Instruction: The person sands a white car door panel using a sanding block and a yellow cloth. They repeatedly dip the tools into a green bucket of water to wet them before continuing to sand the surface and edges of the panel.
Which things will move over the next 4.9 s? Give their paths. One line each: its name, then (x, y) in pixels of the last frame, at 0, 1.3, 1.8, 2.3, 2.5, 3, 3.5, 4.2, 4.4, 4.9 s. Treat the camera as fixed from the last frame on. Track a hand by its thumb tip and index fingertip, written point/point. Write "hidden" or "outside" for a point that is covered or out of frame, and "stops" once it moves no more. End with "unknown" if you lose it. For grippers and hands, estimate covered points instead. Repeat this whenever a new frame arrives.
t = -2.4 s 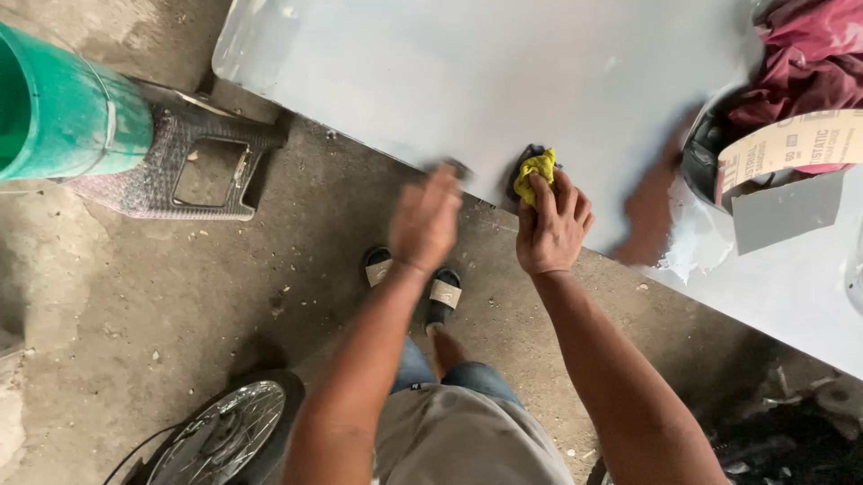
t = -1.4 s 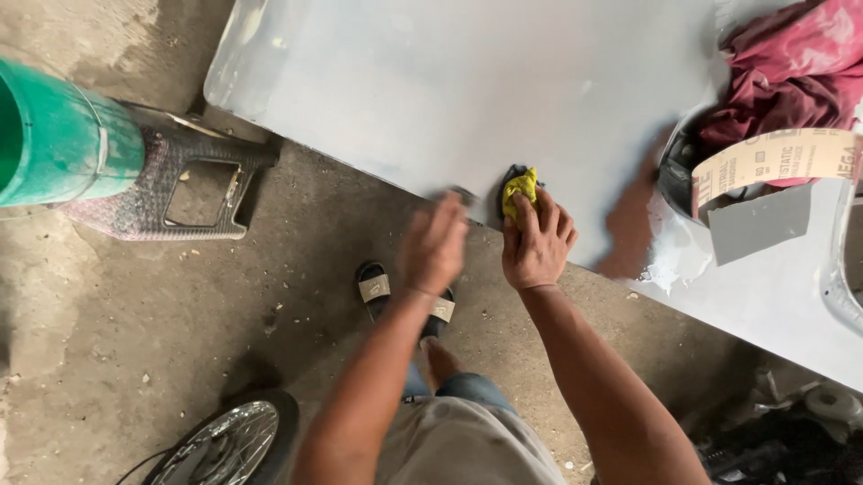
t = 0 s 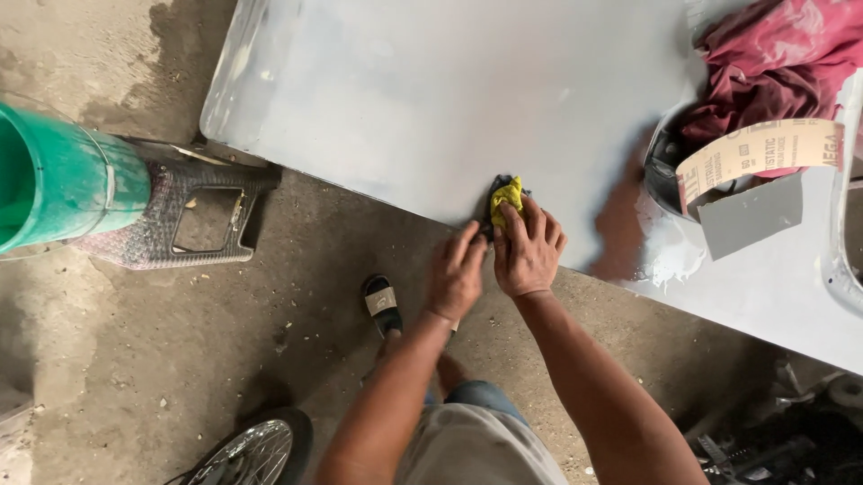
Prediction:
small dark sanding block: (480, 232) (334, 180) (356, 180) (357, 177) (469, 219) (278, 147) (263, 142) (274, 141) (416, 184) (419, 191)
yellow and gray cloth: (504, 201) (505, 201) (505, 202) (504, 201) (507, 202) (413, 165) (369, 163) (361, 164) (524, 184) (546, 191)
left hand: (480, 248)/(482, 236) (345, 198)/(334, 185) (376, 197)/(368, 187) (419, 212)/(420, 187) (467, 238)/(472, 224) (286, 168)/(278, 152) (273, 161)/(263, 143) (286, 161)/(275, 143) (411, 202)/(414, 184) (423, 207)/(427, 188)
right hand: (497, 228)/(506, 204) (496, 229)/(504, 205) (497, 228)/(504, 204) (496, 225)/(503, 205) (501, 227)/(509, 204) (404, 192)/(413, 157) (375, 189)/(373, 154) (383, 194)/(359, 154) (504, 208)/(517, 173) (533, 208)/(550, 179)

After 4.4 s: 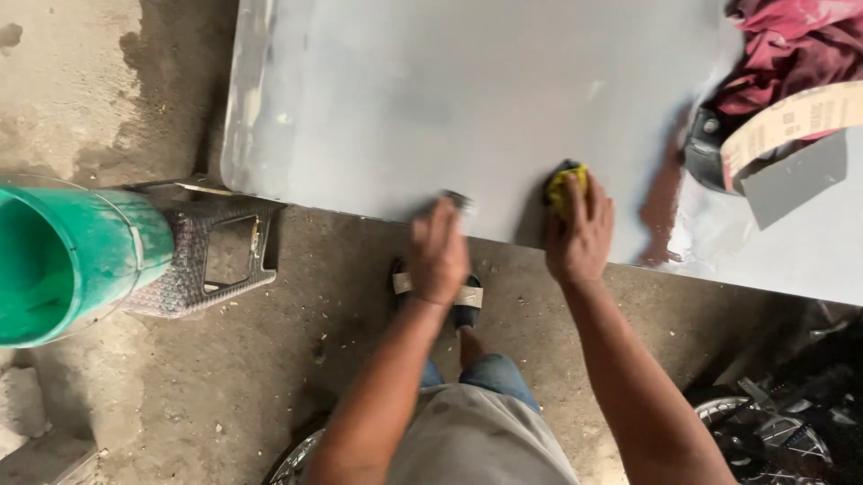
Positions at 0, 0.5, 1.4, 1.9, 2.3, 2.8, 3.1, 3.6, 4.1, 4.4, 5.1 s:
small dark sanding block: (456, 205) (460, 211) (423, 208) (402, 191) (441, 187) (470, 196) (329, 183) (268, 197) (554, 244) (495, 217) (525, 233)
yellow and gray cloth: (566, 187) (591, 194) (592, 194) (591, 193) (592, 195) (591, 194) (541, 164) (313, 179) (610, 228) (688, 230) (690, 233)
left hand: (453, 223)/(454, 205) (467, 227)/(467, 206) (435, 222)/(432, 211) (407, 199)/(404, 192) (482, 217)/(474, 177) (459, 207)/(468, 202) (344, 201)/(331, 190) (284, 213)/(268, 199) (545, 268)/(555, 248) (506, 244)/(512, 228) (528, 254)/(531, 240)
right hand: (548, 213)/(558, 178) (580, 212)/(595, 180) (578, 213)/(592, 183) (578, 212)/(592, 181) (576, 214)/(591, 184) (576, 213)/(591, 182) (521, 183)/(551, 148) (326, 208)/(308, 169) (590, 249)/(614, 217) (669, 243)/(700, 218) (672, 251)/(697, 224)

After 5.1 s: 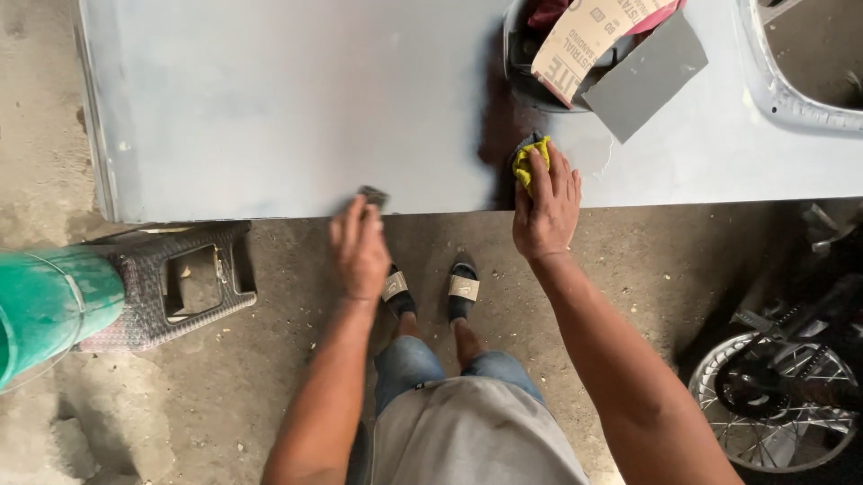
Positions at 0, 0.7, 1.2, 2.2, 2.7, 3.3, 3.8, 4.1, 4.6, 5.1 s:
small dark sanding block: (371, 199) (468, 198) (421, 202) (309, 187) (311, 170) (315, 131) (353, 114) (349, 103) (267, 138) (213, 172)
yellow and gray cloth: (531, 160) (531, 164) (531, 163) (527, 163) (529, 164) (516, 152) (470, 116) (469, 109) (429, 73) (327, 181)
left hand: (382, 220)/(379, 205) (463, 219)/(469, 202) (421, 217)/(424, 203) (337, 205)/(333, 191) (332, 189)/(328, 174) (321, 150)/(327, 122) (355, 138)/(352, 117) (343, 128)/(345, 107) (275, 167)/(269, 147) (228, 190)/(214, 174)
right hand: (521, 184)/(534, 149) (522, 184)/(534, 152) (521, 183)/(533, 151) (519, 185)/(531, 152) (518, 187)/(528, 153) (497, 173)/(522, 136) (460, 133)/(473, 101) (461, 130)/(470, 97) (415, 95)/(422, 54) (350, 195)/(319, 177)

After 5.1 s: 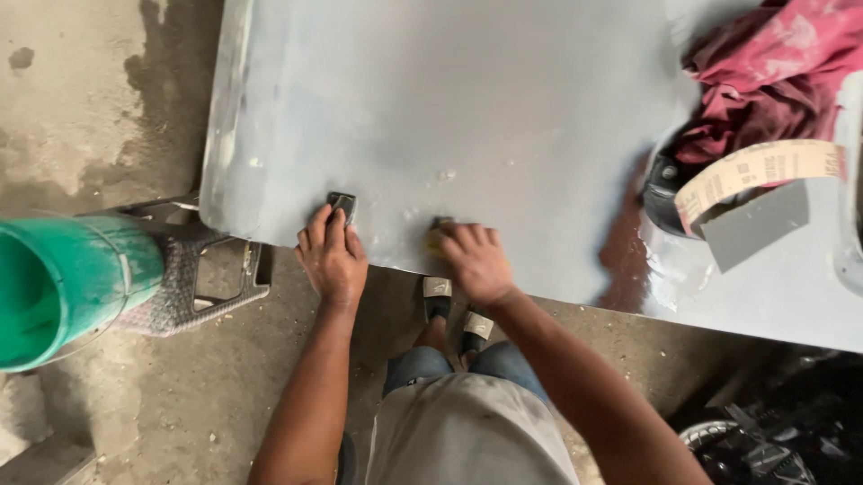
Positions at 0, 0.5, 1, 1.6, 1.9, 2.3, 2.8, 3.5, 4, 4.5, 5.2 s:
small dark sanding block: (340, 207) (558, 279) (586, 301) (570, 298) (496, 277) (448, 261) (462, 230) (605, 225) (635, 188) (566, 139) (337, 268)
yellow and gray cloth: (444, 238) (611, 247) (625, 263) (624, 265) (626, 267) (626, 266) (627, 260) (637, 251) (644, 244) (636, 248) (389, 147)
left hand: (349, 227)/(341, 210) (545, 296)/(553, 287) (576, 325)/(583, 308) (557, 318)/(561, 304) (503, 302)/(503, 285) (469, 286)/(470, 271) (466, 252)/(461, 240) (580, 224)/(585, 221) (615, 198)/(627, 189) (551, 160)/(562, 146) (347, 281)/(335, 272)
right hand: (462, 257)/(439, 234) (593, 257)/(611, 228) (603, 269)/(617, 240) (602, 269)/(615, 241) (603, 269)/(615, 242) (602, 269)/(615, 243) (603, 268)/(615, 240) (606, 266)/(621, 236) (608, 265)/(625, 237) (604, 269)/(622, 239) (391, 163)/(381, 130)

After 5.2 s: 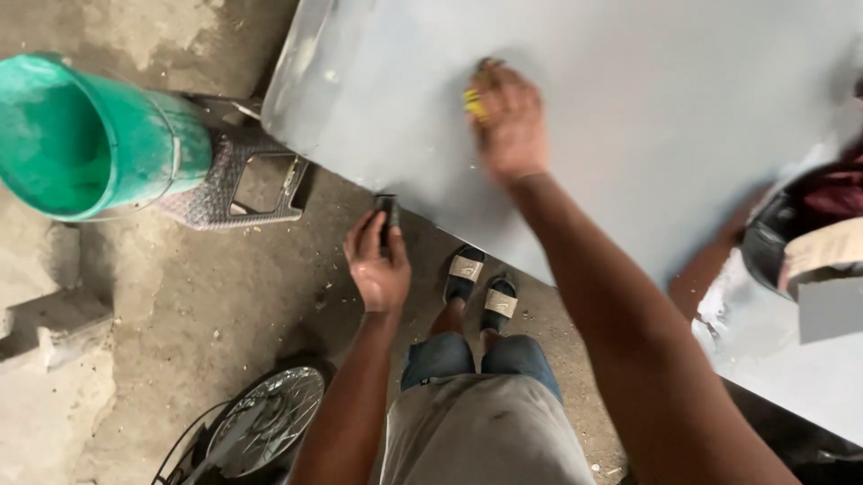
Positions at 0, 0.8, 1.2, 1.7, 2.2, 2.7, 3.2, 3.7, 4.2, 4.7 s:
small dark sanding block: (386, 212) (582, 246) (568, 246) (731, 336) (606, 252) (611, 248) (721, 286) (756, 285) (752, 286) (636, 237)
yellow and gray cloth: (483, 94) (638, 293) (658, 295) (818, 393) (749, 369) (751, 327) (751, 327) (751, 327) (751, 327) (847, 333)
tan printed sandpaper strip: (827, 251) (827, 251) (827, 251) (827, 251) (827, 251) (827, 251) outside outside outside outside
gray sandpaper sheet: (832, 310) (832, 310) (832, 310) (832, 310) (832, 310) (832, 310) outside outside outside outside
left hand: (392, 228)/(382, 215) (567, 267)/(581, 255) (569, 272)/(573, 251) (711, 353)/(726, 339) (600, 277)/(610, 260) (598, 270)/(604, 249) (704, 310)/(722, 285) (729, 307)/(756, 285) (724, 310)/(751, 287) (627, 262)/(633, 238)
right hand: (475, 116)/(477, 75) (626, 306)/(647, 286) (645, 289)/(663, 290) (804, 381)/(831, 387) (725, 364)/(761, 361) (822, 320)/(853, 294) (824, 299)/(818, 267) outside outside (826, 350)/outside

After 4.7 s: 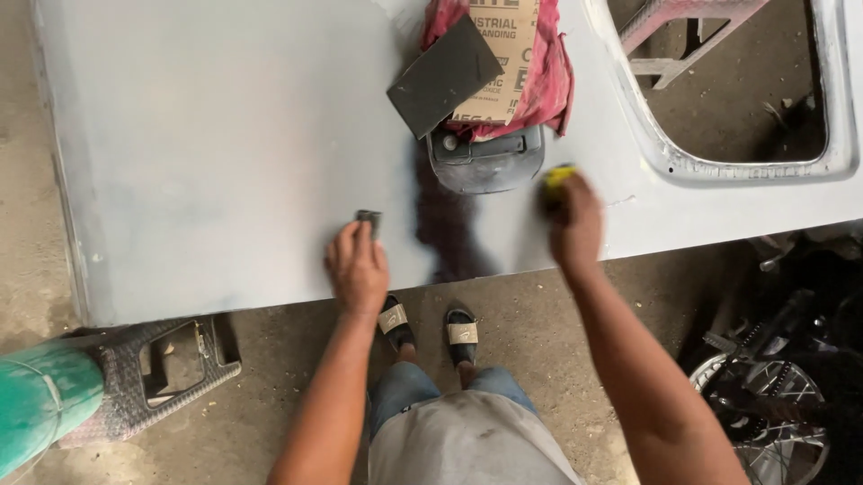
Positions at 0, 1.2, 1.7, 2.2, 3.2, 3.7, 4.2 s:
small dark sanding block: (367, 222) (355, 260) (288, 272) (224, 210) (308, 112) (141, 204) (147, 278)
yellow and gray cloth: (558, 186) (595, 228) (480, 224) (391, 200) (393, 192) (341, 128) (187, 172)
left hand: (378, 243)/(365, 224) (362, 282)/(360, 267) (314, 294)/(308, 275) (252, 232)/(245, 215) (318, 143)/(310, 123) (165, 220)/(147, 206) (168, 287)/(157, 276)
right hand: (561, 206)/(566, 179) (580, 246)/(591, 224) (470, 246)/(475, 222) (379, 225)/(385, 200) (391, 221)/(389, 190) (343, 160)/(329, 118) (198, 193)/(170, 163)

